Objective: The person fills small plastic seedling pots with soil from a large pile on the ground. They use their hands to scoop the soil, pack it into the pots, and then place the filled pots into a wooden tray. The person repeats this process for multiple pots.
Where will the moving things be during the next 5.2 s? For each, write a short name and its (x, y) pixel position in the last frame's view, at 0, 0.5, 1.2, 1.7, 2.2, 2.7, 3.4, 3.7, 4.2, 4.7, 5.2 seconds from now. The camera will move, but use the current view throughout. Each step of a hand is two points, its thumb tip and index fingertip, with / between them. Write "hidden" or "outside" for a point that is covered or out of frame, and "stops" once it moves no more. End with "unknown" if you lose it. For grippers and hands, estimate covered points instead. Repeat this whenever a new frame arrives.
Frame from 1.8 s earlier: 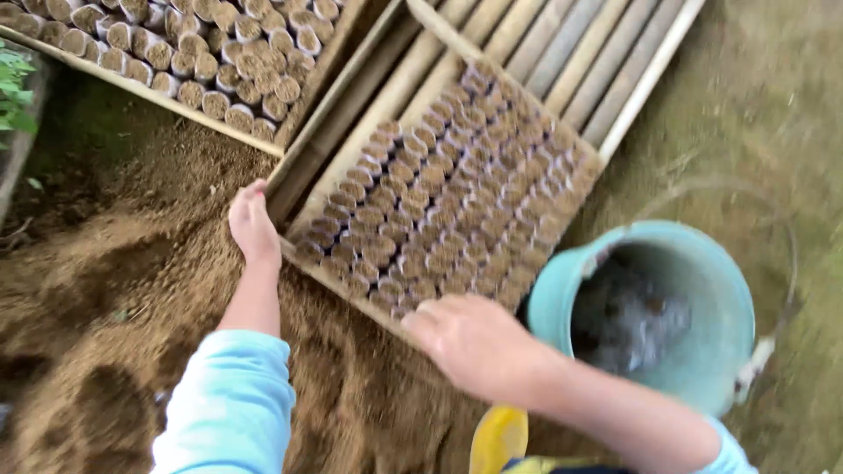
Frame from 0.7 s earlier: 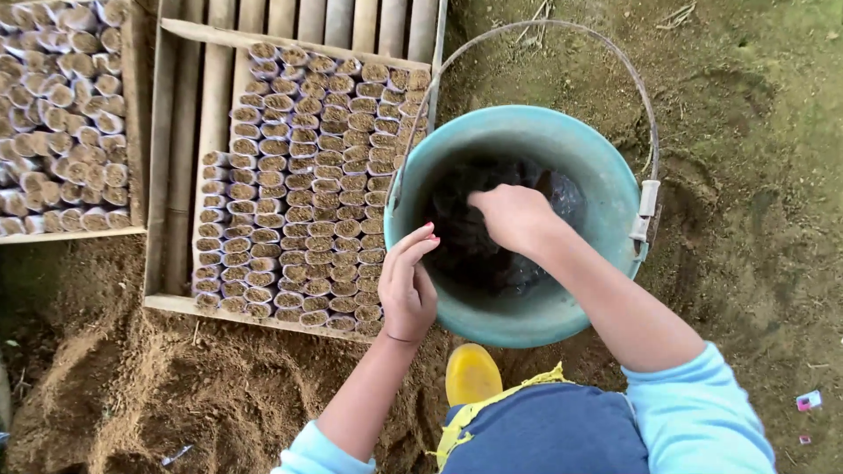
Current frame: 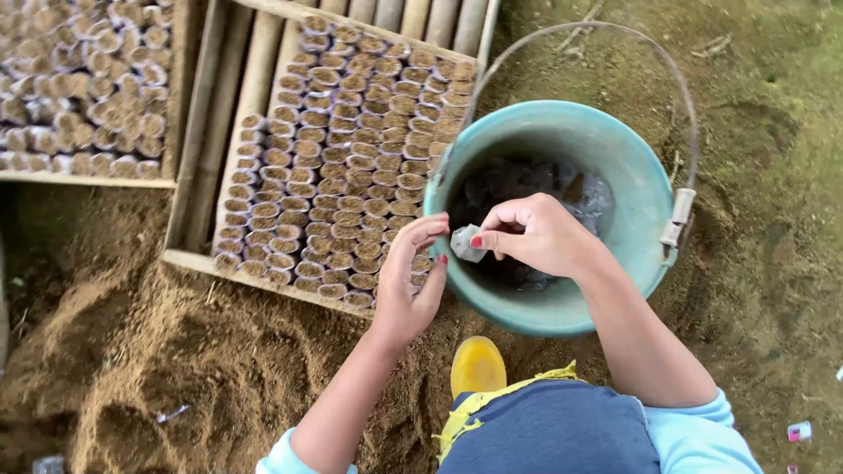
small translucent plastic seedling pot: (466, 242) (329, 300) (120, 444) (130, 464) (119, 469) outside (114, 468) (111, 469) outside outside outside
left hand: (441, 255)/(446, 226) (338, 311)/(304, 295) (91, 448)/(67, 433) (116, 466)/(105, 470) outside/(148, 470) outside/(117, 469) outside outside outside outside outside
right hand: (476, 239)/(483, 248) (331, 277)/(346, 297) (110, 438)/(112, 399) (130, 445)/(115, 435) (112, 459)/outside (112, 463)/(104, 460) (122, 449)/(131, 438) (120, 446)/(129, 435) (179, 416)/(186, 418) (266, 395)/(263, 394) (155, 377)/(138, 384)

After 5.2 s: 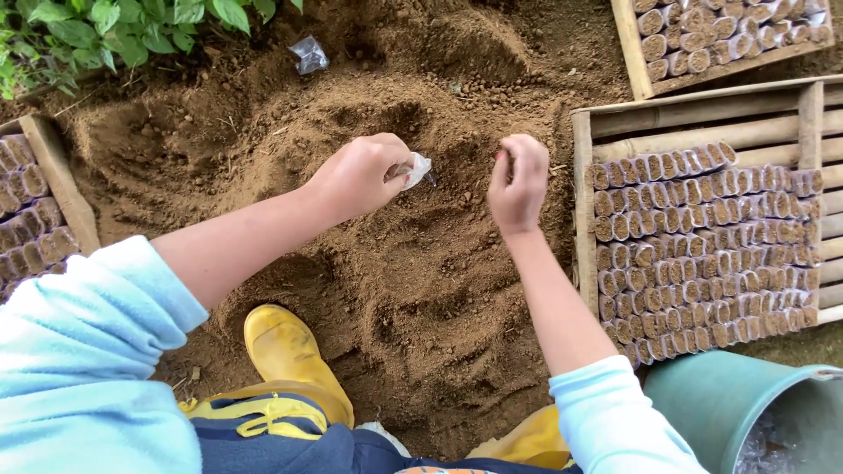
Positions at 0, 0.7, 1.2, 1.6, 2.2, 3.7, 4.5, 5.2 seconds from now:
small translucent plastic seedling pot: (415, 170) (427, 187) (427, 194) (429, 191) (440, 210) (445, 218) (443, 230) (454, 236)
left hand: (403, 181)/(395, 181) (419, 196)/(416, 195) (418, 199)/(419, 200) (419, 198)/(420, 199) (427, 215)/(437, 205) (434, 228)/(441, 219) (435, 240)/(440, 227) (454, 242)/(455, 238)
right hand: (503, 150)/(499, 139) (492, 213)/(500, 200) (455, 212)/(455, 197) (457, 203)/(449, 201) (533, 219)/(532, 215) (483, 206)/(481, 207) (503, 212)/(485, 216) (511, 243)/(498, 223)

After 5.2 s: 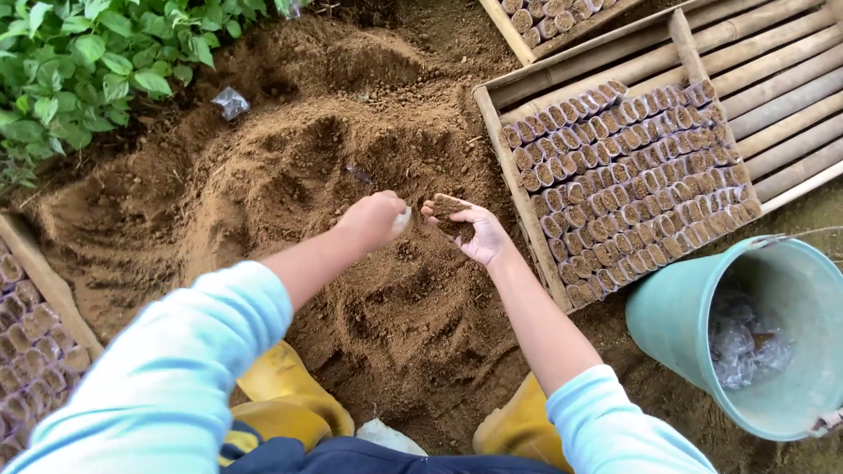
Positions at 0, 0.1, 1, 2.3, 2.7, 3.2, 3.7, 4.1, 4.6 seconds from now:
small translucent plastic seedling pot: (402, 220) (410, 223) (409, 229) (393, 241) (391, 241) (396, 241) (396, 235) (388, 232) (387, 232)
left hand: (402, 225)/(405, 222) (408, 232)/(408, 228) (407, 242)/(406, 235) (388, 253)/(396, 232) (387, 257)/(396, 233) (395, 261)/(406, 246) (396, 254)/(401, 248) (383, 242)/(388, 222) (385, 247)/(388, 224)
right hand: (451, 211)/(437, 198) (461, 196)/(441, 200) (414, 234)/(411, 220) (409, 249)/(405, 249) (420, 262)/(418, 250) (404, 248)/(403, 234) (410, 247)/(396, 225) (408, 271)/(399, 264) (395, 262)/(393, 256)

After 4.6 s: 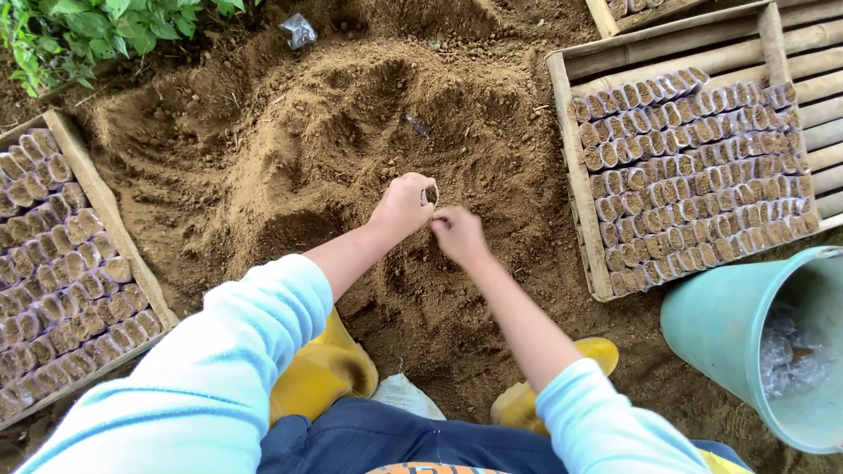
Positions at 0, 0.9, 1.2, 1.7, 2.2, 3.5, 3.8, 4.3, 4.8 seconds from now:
small translucent plastic seedling pot: (431, 194) (433, 201) (437, 205) (433, 203) (425, 197) (442, 211) stops
left hand: (426, 208)/(433, 186) (426, 212)/(435, 191) (434, 222)/(443, 201) (434, 220)/(437, 214) (422, 208)/(433, 188) (441, 224)/(448, 211) (440, 221)/(448, 211) (439, 224)/(443, 206) (439, 229)/(441, 210)
right hand: (432, 226)/(430, 220) (453, 212)/(457, 198) (447, 211)/(442, 193) (444, 215)/(429, 192) (414, 238)/(413, 231) (443, 209)/(448, 207) (445, 208)/(444, 217) (466, 194)/(466, 209) (455, 212)/(444, 199)

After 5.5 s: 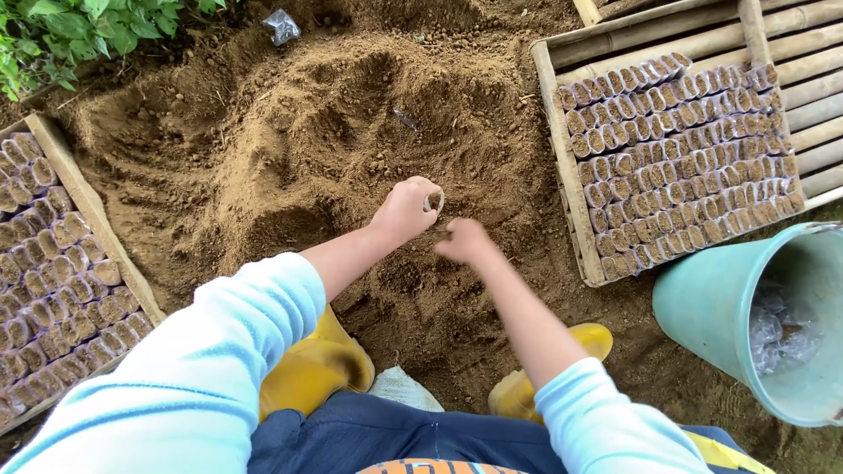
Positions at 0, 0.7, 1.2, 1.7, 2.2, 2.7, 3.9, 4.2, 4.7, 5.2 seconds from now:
small translucent plastic seedling pot: (433, 201) (427, 196) (429, 200) (431, 197) (431, 195) (424, 193) (429, 192) (442, 182) (503, 190) (514, 184)
left hand: (428, 213)/(440, 196) (423, 212)/(431, 191) (430, 215)/(436, 194) (432, 215)/(438, 195) (425, 208)/(435, 187) (419, 207)/(429, 185) (425, 204)/(431, 181) (443, 195)/(453, 171) (470, 218)/(491, 164) (515, 210)/(509, 182)
right hand: (441, 257)/(444, 241) (455, 217)/(447, 201) (446, 202)/(440, 183) (453, 200)/(439, 171) (437, 234)/(432, 221) (430, 235)/(422, 218) (442, 185)/(448, 170) (442, 173)/(445, 162) (494, 205)/(488, 164) (504, 193)/(508, 155)

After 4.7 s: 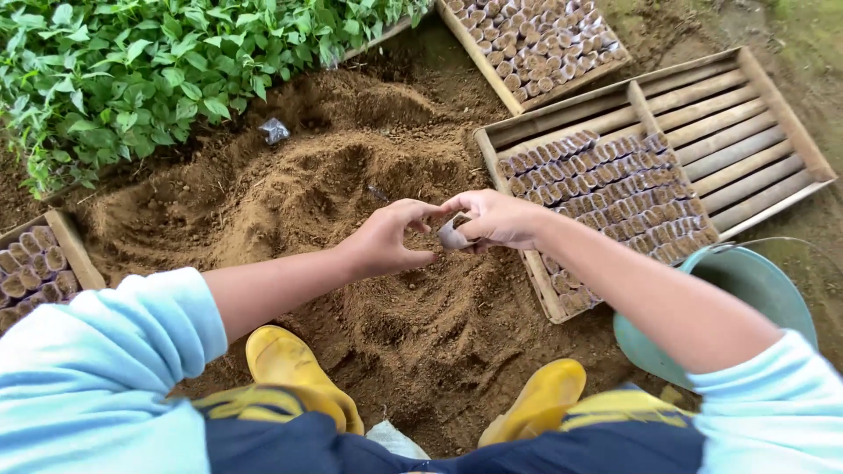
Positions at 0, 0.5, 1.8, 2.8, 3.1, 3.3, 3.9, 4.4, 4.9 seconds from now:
small translucent plastic seedling pot: (454, 233) (463, 230) (468, 240) (468, 236) (464, 232) (461, 229) (459, 232) (438, 247) (402, 241)
left hand: (430, 258)/(443, 214) (466, 248)/(459, 228) (459, 265)/(478, 216) (474, 259)/(470, 224) (473, 249)/(468, 223) (469, 243)/(463, 223) (464, 250)/(461, 216) (453, 269)/(441, 237) (426, 264)/(421, 243)
right hand: (447, 243)/(441, 216) (457, 237)/(458, 209) (477, 254)/(469, 208) (468, 238)/(465, 216) (463, 234)/(466, 209) (464, 232)/(462, 212) (457, 229)/(463, 218) (435, 245)/(433, 238) (449, 240)/(449, 240)

